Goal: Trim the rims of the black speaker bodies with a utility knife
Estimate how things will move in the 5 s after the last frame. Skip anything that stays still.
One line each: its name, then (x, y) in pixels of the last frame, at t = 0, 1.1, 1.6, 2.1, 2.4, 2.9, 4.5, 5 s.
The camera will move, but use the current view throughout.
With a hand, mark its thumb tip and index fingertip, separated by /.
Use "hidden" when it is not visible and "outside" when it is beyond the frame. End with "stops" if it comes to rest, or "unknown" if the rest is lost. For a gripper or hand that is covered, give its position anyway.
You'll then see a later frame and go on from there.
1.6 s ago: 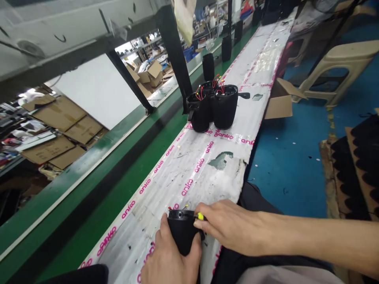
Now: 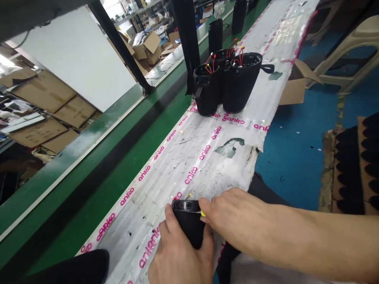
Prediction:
yellow and black utility knife: (203, 213) (208, 200) (226, 208) (217, 212) (214, 213) (247, 196) hidden (228, 100)
black speaker body with wires: (191, 226) (185, 219) (198, 223) (200, 224) (200, 224) (191, 231) (60, 264) (80, 248)
left hand: (196, 222)/(166, 207) (189, 221)/(161, 204) (202, 225)/(177, 202) (207, 223)/(178, 202) (207, 222)/(176, 204) (202, 223)/(173, 203) (93, 227)/outside unknown
right hand: (221, 228)/(216, 227) (205, 208)/(196, 198) (225, 215)/(216, 205) (231, 221)/(217, 212) (233, 222)/(212, 207) (234, 202)/(226, 204) unknown

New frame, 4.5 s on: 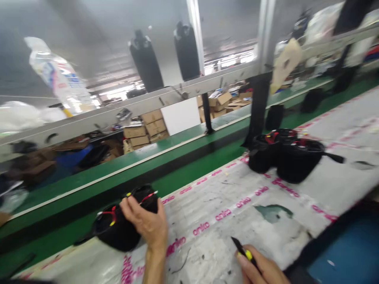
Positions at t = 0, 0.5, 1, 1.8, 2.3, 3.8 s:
yellow and black utility knife: hidden (276, 168) (258, 159) (248, 235) (236, 238) (244, 237)
black speaker body with wires: (262, 155) (255, 154) (248, 177) (212, 239) (208, 238) (194, 239)

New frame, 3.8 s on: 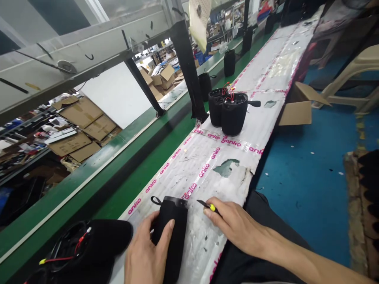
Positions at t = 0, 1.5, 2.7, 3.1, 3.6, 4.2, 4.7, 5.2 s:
yellow and black utility knife: (213, 208) (207, 216) (208, 213) (204, 214) (209, 213) (206, 214) (203, 213) (200, 214)
black speaker body with wires: (172, 236) (180, 244) (187, 234) (187, 228) (186, 232) (183, 229) (182, 229) (181, 227)
left hand: (171, 219)/(158, 212) (188, 226)/(178, 202) (194, 222)/(180, 200) (195, 220)/(182, 200) (192, 216)/(179, 197) (186, 215)/(171, 197) (189, 217)/(172, 198) (189, 216)/(172, 198)
right hand: (208, 207)/(208, 212) (206, 222)/(202, 215) (205, 218)/(208, 216) (203, 216)/(207, 216) (204, 212)/(207, 212) (204, 219)/(210, 218) (200, 216)/(205, 216) (199, 216)/(202, 215)

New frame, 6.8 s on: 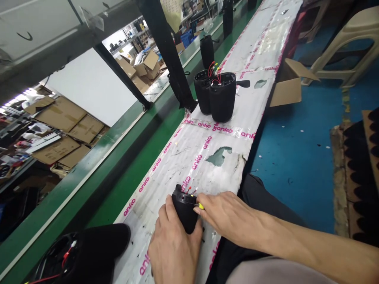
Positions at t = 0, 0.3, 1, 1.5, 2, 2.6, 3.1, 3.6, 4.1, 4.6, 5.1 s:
yellow and black utility knife: (201, 206) (202, 207) (199, 208) (193, 203) (200, 191) (192, 225) (189, 219) (194, 214) (192, 216) (192, 216) (200, 204)
black speaker body with wires: (186, 216) (186, 215) (186, 215) (184, 213) (171, 219) (160, 246) (165, 252) (173, 229) (173, 227) (177, 223) (169, 231)
left hand: (191, 213)/(170, 197) (191, 213)/(169, 198) (191, 212)/(168, 198) (192, 210)/(167, 198) (179, 209)/(161, 198) (141, 236)/(137, 217) (172, 236)/(167, 206) (179, 223)/(157, 202) (180, 222)/(157, 203) (181, 221)/(159, 202) (176, 220)/(157, 201)
right hand: (199, 212)/(204, 210) (198, 211)/(203, 210) (198, 210)/(203, 210) (202, 211)/(198, 208) (193, 198)/(195, 201) (186, 230)/(194, 236) (188, 225)/(192, 221) (195, 217)/(198, 215) (192, 221)/(196, 218) (201, 221)/(194, 216) (196, 210)/(201, 212)

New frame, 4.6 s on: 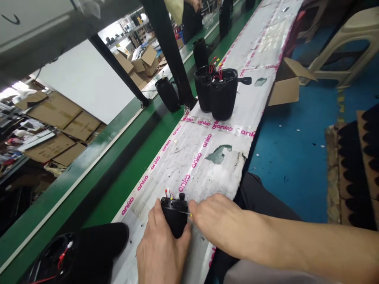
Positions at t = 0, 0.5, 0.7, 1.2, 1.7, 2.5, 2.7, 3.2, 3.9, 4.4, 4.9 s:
yellow and black utility knife: (191, 215) (200, 203) (209, 190) (212, 193) (204, 208) (200, 213) (198, 212) (194, 209) (187, 206) (189, 204) (189, 201)
black speaker body with wires: (176, 222) (169, 230) (167, 243) (178, 222) (175, 224) (178, 220) (178, 219) (171, 216) (169, 220) (171, 220) (175, 217)
left hand: (180, 220)/(158, 201) (175, 218)/(155, 200) (165, 219)/(160, 204) (183, 224)/(160, 202) (182, 221)/(163, 204) (186, 218)/(159, 206) (187, 216)/(158, 209) (181, 212)/(153, 206) (175, 212)/(151, 206) (176, 213)/(152, 208) (185, 214)/(154, 207)
right hand: (200, 220)/(194, 215) (196, 208)/(201, 210) (201, 194)/(209, 204) (203, 194)/(211, 205) (203, 215)/(204, 217) (203, 220)/(198, 213) (208, 222)/(196, 208) (194, 214)/(195, 215) (188, 209)/(189, 210) (190, 209)/(190, 211) (194, 206)/(193, 207)

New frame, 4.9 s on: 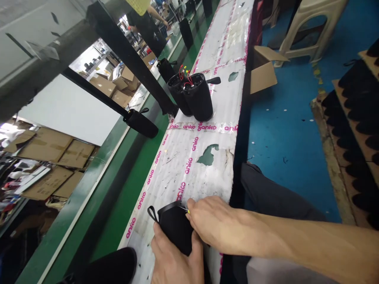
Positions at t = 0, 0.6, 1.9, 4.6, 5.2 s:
yellow and black utility knife: (188, 211) (189, 210) (184, 214) (173, 212) (203, 199)
black speaker body with wires: (177, 231) (173, 238) (175, 236) (159, 245) (186, 223)
left hand: (186, 226)/(154, 226) (174, 232)/(150, 228) (184, 231)/(155, 226) (174, 245)/(140, 225) (188, 230)/(164, 205)
right hand: (193, 216)/(193, 216) (186, 217)/(190, 217) (190, 220)/(190, 219) (148, 230)/(160, 212) (205, 208)/(202, 203)

